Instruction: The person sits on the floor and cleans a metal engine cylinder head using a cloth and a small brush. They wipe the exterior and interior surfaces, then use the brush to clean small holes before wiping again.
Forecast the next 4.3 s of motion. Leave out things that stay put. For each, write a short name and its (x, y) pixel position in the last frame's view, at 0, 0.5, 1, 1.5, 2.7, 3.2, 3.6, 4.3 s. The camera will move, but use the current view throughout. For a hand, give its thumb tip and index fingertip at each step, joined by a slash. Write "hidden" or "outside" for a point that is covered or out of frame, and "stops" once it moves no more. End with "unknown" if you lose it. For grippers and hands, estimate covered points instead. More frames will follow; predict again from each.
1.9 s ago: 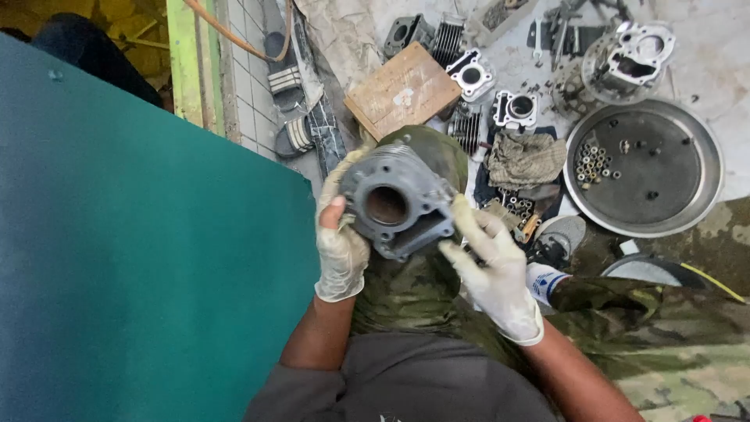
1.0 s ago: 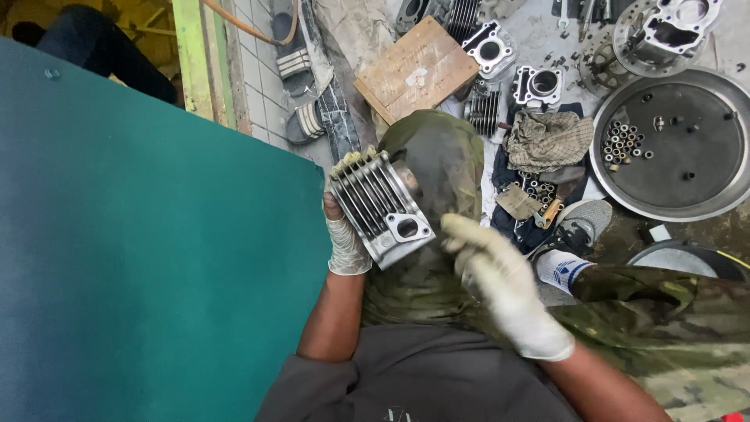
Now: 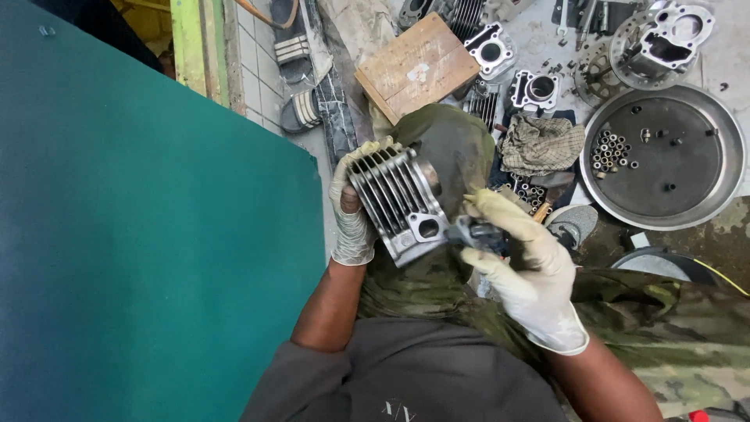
finned metal engine cylinder: (396, 204) (398, 206) (399, 207) (398, 205) (396, 207) (400, 206) (390, 215) (368, 234)
small metal chain tensioner: (475, 236) (440, 233) (435, 231) (467, 222) hidden (474, 206) (454, 223) (454, 229)
left hand: (343, 188)/(370, 147) (345, 194)/(368, 150) (347, 190)/(366, 153) (353, 192)/(368, 153) (353, 197)/(368, 154) (352, 200)/(366, 154) (339, 222)/(348, 167) (384, 245)/(371, 171)
right hand: (465, 258)/(489, 211) (437, 249)/(448, 208) (446, 240)/(436, 206) (457, 240)/(487, 195) (476, 259)/(427, 233) (479, 214)/(495, 173) (460, 231)/(475, 188) (467, 234)/(465, 195)

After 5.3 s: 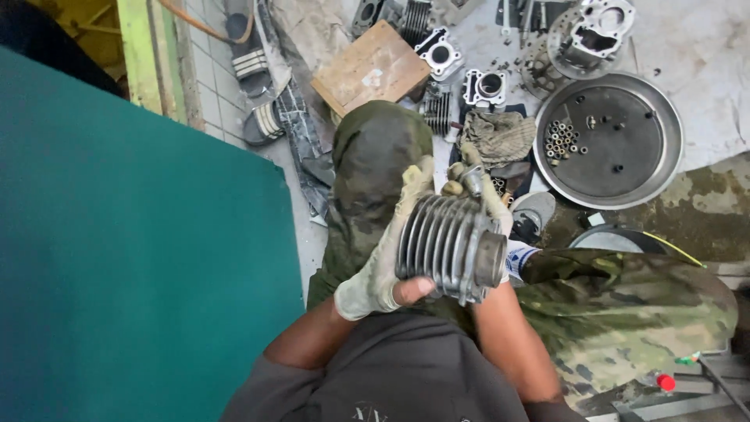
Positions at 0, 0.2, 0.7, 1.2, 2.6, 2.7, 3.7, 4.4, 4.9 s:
finned metal engine cylinder: (451, 249) (458, 256) (439, 275) (433, 256) (446, 247) (439, 253) (394, 226) (382, 229) (376, 229)
small metal chain tensioner: (471, 178) (516, 178) (517, 226) (510, 193) hidden hidden (470, 176) (483, 220) (461, 227)
left hand: (441, 287)/(417, 165) (426, 317)/(429, 195) (406, 244)/(427, 219) (366, 210)/(399, 215) (442, 317)/(427, 214) (433, 325)/(445, 233) (405, 263)/(349, 192) (388, 247)/(330, 201) (390, 252)/(329, 203)
right hand: (493, 176)/(478, 144) (540, 178)/(525, 138) (543, 233)/(539, 182) (535, 194)/(525, 161) (468, 184)/(453, 168) (456, 184)/(441, 167) (447, 177)/(479, 150) (520, 202)/(450, 184) (455, 248)/(453, 188)

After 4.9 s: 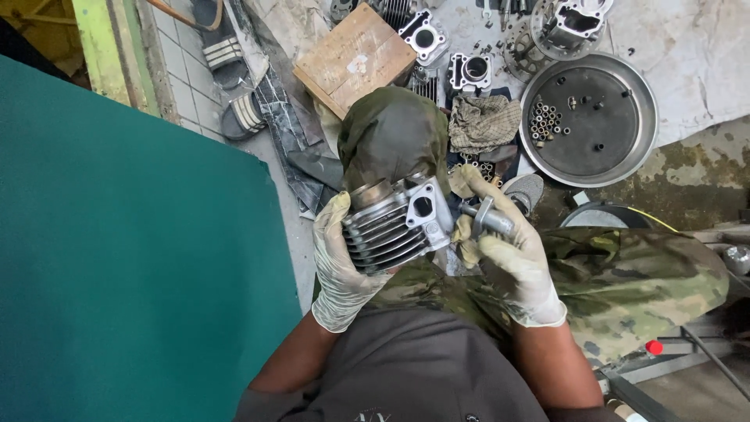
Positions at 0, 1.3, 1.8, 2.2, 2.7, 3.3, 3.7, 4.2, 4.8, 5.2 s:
small metal chain tensioner: (486, 218) (435, 215) (430, 212) (430, 216) (553, 201) (429, 215) (412, 221) (395, 224) (397, 214) (398, 214)
left hand: (411, 248)/(342, 200) (404, 239)/(349, 200) (408, 243)/(349, 202) (410, 248)/(349, 202) (406, 260)/(330, 196) (417, 260)/(350, 214) (413, 279)/(352, 205) (413, 234)/(394, 195) (402, 229)/(389, 197) (402, 230)/(395, 194)
right hand: (486, 241)/(472, 178) (415, 239)/(446, 185) (412, 236)/(438, 183) (412, 236)/(435, 186) (569, 209)/(555, 176) (418, 229)/(429, 194) (393, 234)/(413, 198) (389, 249)/(398, 200) (400, 230)/(409, 190) (398, 230)/(413, 190)

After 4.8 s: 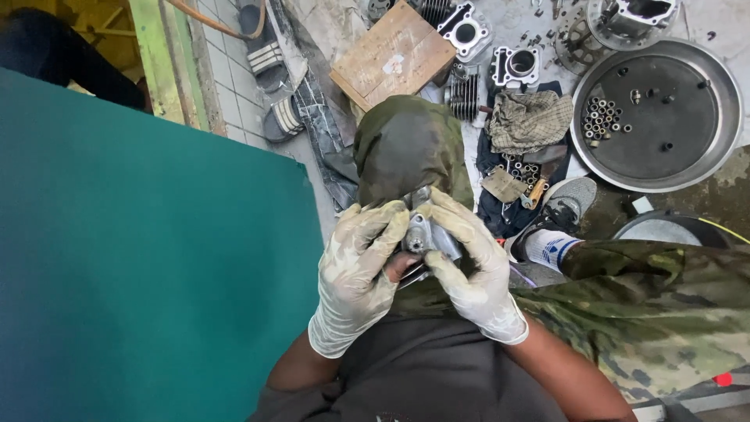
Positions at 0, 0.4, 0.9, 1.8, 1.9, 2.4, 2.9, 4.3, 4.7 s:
finned metal engine cylinder: (410, 240) (415, 237) (410, 233) (409, 232) (408, 232) (413, 228) (411, 225) (409, 214) (421, 202)
small metal chain tensioner: (416, 237) (417, 237) (409, 234) (409, 236) (408, 236) (404, 229) (396, 233) (388, 230) (419, 215)
left hand: (420, 253)/(407, 221) (421, 254)/(413, 218) (413, 247)/(404, 214) (412, 253)/(403, 222) (411, 252)/(402, 221) (406, 253)/(395, 214) (394, 249)/(384, 214) (409, 253)/(404, 219) (415, 224)/(411, 200)
right hand: (419, 253)/(429, 212) (417, 251)/(435, 211) (458, 239)/(443, 217) (418, 246)/(462, 178) (419, 245)/(464, 174) (611, 160)/(616, 147) (547, 200)/(546, 196) (490, 186)/(494, 186) (504, 169)/(504, 176)

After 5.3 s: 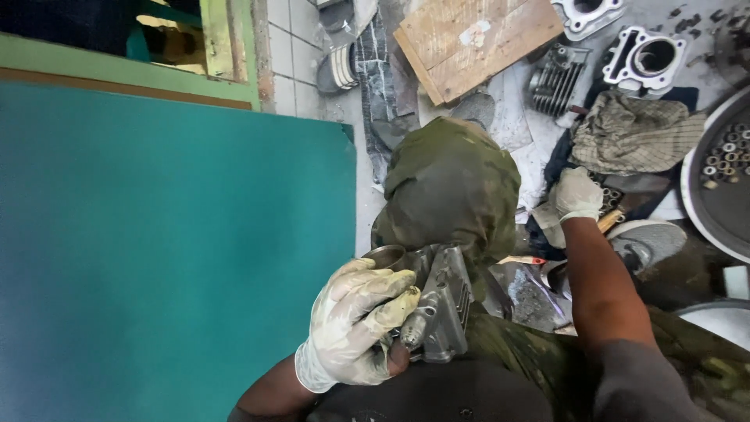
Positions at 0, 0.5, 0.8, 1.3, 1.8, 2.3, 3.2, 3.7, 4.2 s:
finned metal engine cylinder: (424, 300) (409, 312) (398, 316) (385, 317) (386, 316) (387, 319) (372, 313) (381, 316) (377, 317)
small metal chain tensioner: (415, 325) (417, 328) (406, 332) (394, 332) (392, 327) (394, 329) (389, 338) (394, 333) (387, 335)
small metal bolt: hidden (670, 141) (545, 300) (471, 336) (454, 322) (499, 337) hidden hidden hidden
left hand: (407, 337)/(416, 299) (406, 344)/(410, 303) (396, 346)/(402, 305) (388, 341)/(389, 304) (387, 337)/(384, 301) (393, 335)/(387, 303) (363, 356)/(371, 302) (367, 339)/(372, 306) (343, 336)/(368, 295)
right hand: (558, 187)/(564, 182) (682, 144)/(674, 135) (550, 307)/(546, 290) (476, 352)/(483, 325) (461, 337)/(464, 313) (504, 364)/(488, 318) (391, 345)/(414, 319) (417, 356)/(421, 288) (409, 342)/(424, 298)

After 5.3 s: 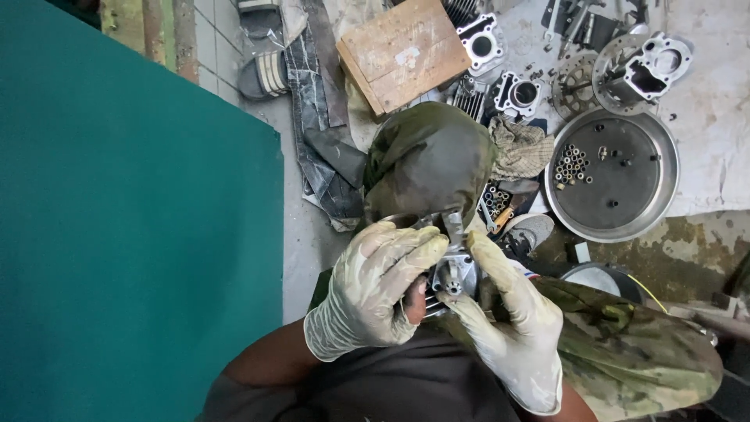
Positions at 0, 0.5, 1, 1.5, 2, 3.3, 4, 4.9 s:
right hand: (449, 298)/(478, 247) (452, 294)/(472, 243) (446, 299)/(474, 238) (443, 294)/(473, 239) (445, 300)/(479, 245) (465, 312)/(460, 267) (461, 297)/(485, 248) (462, 295)/(481, 237)

